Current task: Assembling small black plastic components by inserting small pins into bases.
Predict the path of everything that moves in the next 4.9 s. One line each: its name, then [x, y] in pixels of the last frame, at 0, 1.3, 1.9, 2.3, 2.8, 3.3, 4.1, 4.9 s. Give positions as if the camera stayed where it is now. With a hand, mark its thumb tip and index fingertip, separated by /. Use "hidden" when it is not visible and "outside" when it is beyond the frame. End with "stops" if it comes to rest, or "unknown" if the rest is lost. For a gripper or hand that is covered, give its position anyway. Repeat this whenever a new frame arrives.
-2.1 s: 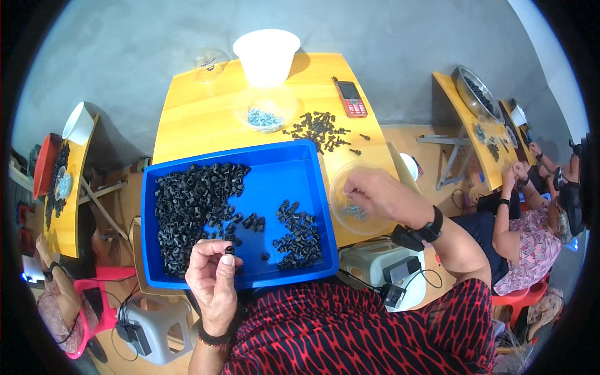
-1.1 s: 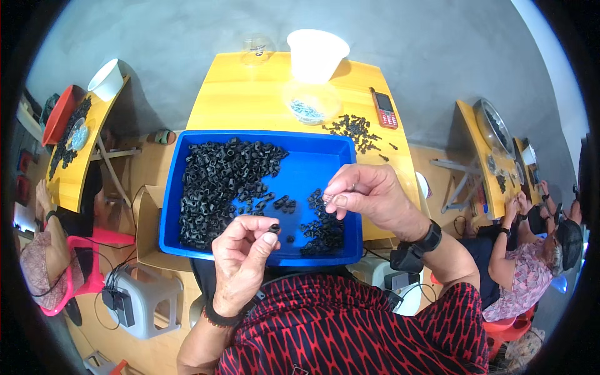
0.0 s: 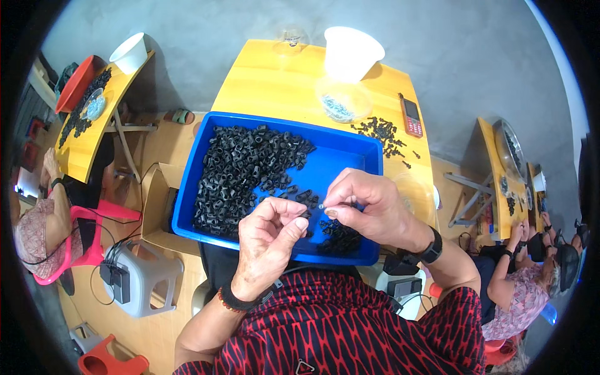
white plastic tub: [352, 53] [352, 53] [352, 53] [360, 51] [345, 39] [280, 78] stops
small black plastic base: [306, 215] [309, 206] [276, 199] [246, 205] [247, 204] [248, 207] [200, 219] [216, 218]
small metal spring: [322, 206] [310, 203] hidden hidden hidden hidden hidden hidden
left hand: [306, 221]/[302, 210] [308, 210]/[303, 197] [272, 202]/[272, 188] [243, 208]/[244, 200] [245, 207]/[244, 200] [249, 210]/[247, 201] [198, 222]/[195, 212] [216, 221]/[213, 208]
right hand: [332, 209]/[331, 205] [317, 200]/[310, 191] [313, 173]/[302, 159] [367, 73]/[367, 56] [361, 67]/[356, 62] [316, 97]/[310, 95] [316, 187]/[311, 181] [291, 216]/[291, 210]

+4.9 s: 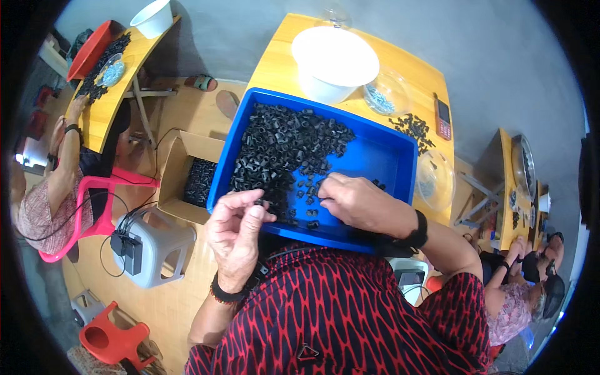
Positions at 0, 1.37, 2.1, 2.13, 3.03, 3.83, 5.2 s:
small black plastic base: [259, 202] [314, 197] [313, 193] [313, 193] [318, 192] stops
left hand: [259, 206]/[256, 192] [312, 202]/[310, 193] [310, 196]/[311, 195] [310, 196]/[311, 195] [314, 196]/[315, 197] [316, 197]/[317, 192] [315, 196]/[316, 192]
right hand: [328, 203]/[328, 197] [328, 193]/[320, 187] [327, 197]/[314, 184] [326, 197]/[315, 179] [319, 205]/[328, 188] [330, 192]/[321, 181] [334, 200]/[322, 181]

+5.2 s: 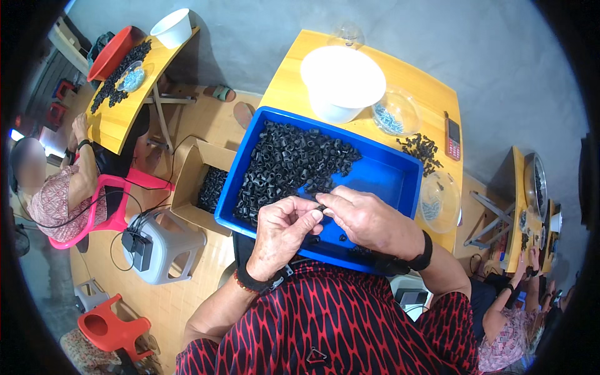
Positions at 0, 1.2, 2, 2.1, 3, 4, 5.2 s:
small black plastic base: [321, 208] [321, 207] [178, 192] [171, 196] hidden hidden hidden
left hand: [317, 212]/[318, 209] [319, 214]/[318, 210] [187, 198]/[185, 195] [175, 201]/[172, 197] [262, 212]/[264, 205] [327, 217]/[326, 212] [323, 220]/[322, 213]
right hand: [334, 218]/[324, 199] [319, 217]/[328, 201] [335, 204]/[331, 194] [332, 209]/[327, 203] [324, 215]/[321, 206] [437, 192]/[437, 191] [411, 197]/[409, 190]

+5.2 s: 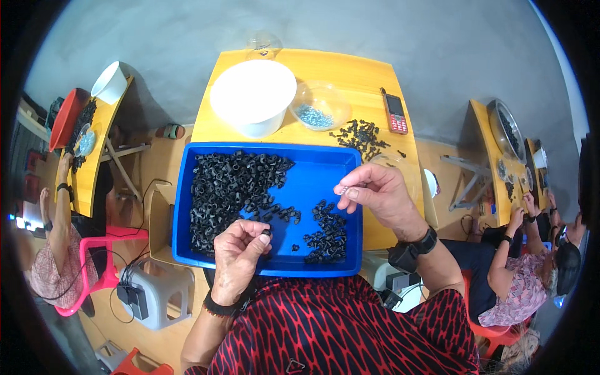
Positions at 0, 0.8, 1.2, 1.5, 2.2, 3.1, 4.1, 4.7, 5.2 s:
small black plastic base: [266, 232] [270, 231] [268, 233] [268, 232] [228, 224] [247, 226] [253, 228] stops
small metal spring: [344, 191] [282, 220] [267, 230] hidden hidden hidden hidden hidden hidden
small black plastic insert: hidden hidden hidden hidden hidden [260, 216] [253, 225] stops
left hand: [267, 236]/[265, 230] [270, 235]/[269, 226] [268, 238]/[266, 228] [265, 236]/[264, 227] [231, 228]/[228, 221] [246, 229]/[246, 221] [250, 231]/[251, 224] stops
right hand: [349, 191]/[344, 185] [289, 219]/[284, 214] [275, 229]/[268, 225] [277, 230]/[266, 227] [283, 219]/[275, 215] [265, 218]/[257, 209] [267, 222]/[252, 220] stops

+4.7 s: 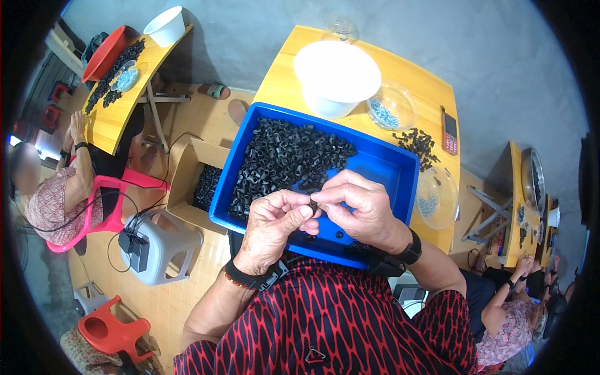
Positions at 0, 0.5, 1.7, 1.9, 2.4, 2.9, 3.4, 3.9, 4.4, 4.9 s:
small black plastic base: [312, 205] [312, 206] [317, 204] [316, 205] [317, 203] [241, 199] [175, 193] hidden hidden hidden
left hand: [307, 209]/[309, 203] [306, 209]/[309, 202] [312, 207]/[312, 202] [313, 210]/[313, 204] [314, 209]/[316, 207] [314, 208]/[315, 210] [176, 199]/[177, 195] [174, 194]/[161, 191] [297, 222]/[294, 207] [302, 206]/[303, 201]
right hand: [328, 202]/[319, 197] [327, 205]/[316, 198] [316, 224]/[319, 198] [316, 221]/[321, 201] [314, 217]/[327, 203] [314, 218]/[325, 207] [338, 184]/[337, 177] [325, 203]/[321, 198] [313, 219]/[311, 212] [375, 211]/[374, 205]

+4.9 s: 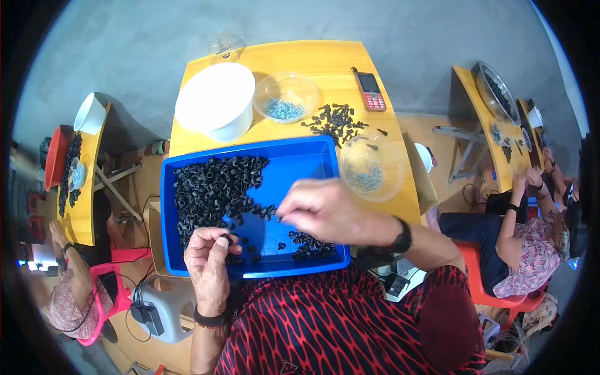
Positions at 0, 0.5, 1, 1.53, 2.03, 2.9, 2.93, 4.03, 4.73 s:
small black plastic base: [227, 238] [241, 232] [241, 232] [243, 234] [246, 232] [248, 230] [248, 231] [240, 231] [237, 226]
small metal spring: hidden hidden hidden [323, 181] [281, 199] [252, 221] [252, 221] [236, 230] [235, 223]
left hand: [224, 237]/[225, 232] [241, 233]/[240, 230] [241, 233]/[241, 230] [243, 236]/[243, 228] [246, 235]/[245, 227] [248, 237]/[244, 226] [248, 237]/[244, 226] [240, 234]/[236, 229] [235, 231]/[233, 226]
right hand: [291, 215]/[287, 210] [359, 170]/[353, 168] [359, 165]/[360, 161] [328, 183]/[319, 174] [289, 196]/[280, 194] [260, 219]/[254, 215] [259, 220]/[253, 215] [244, 228]/[236, 226] [239, 220]/[237, 218]

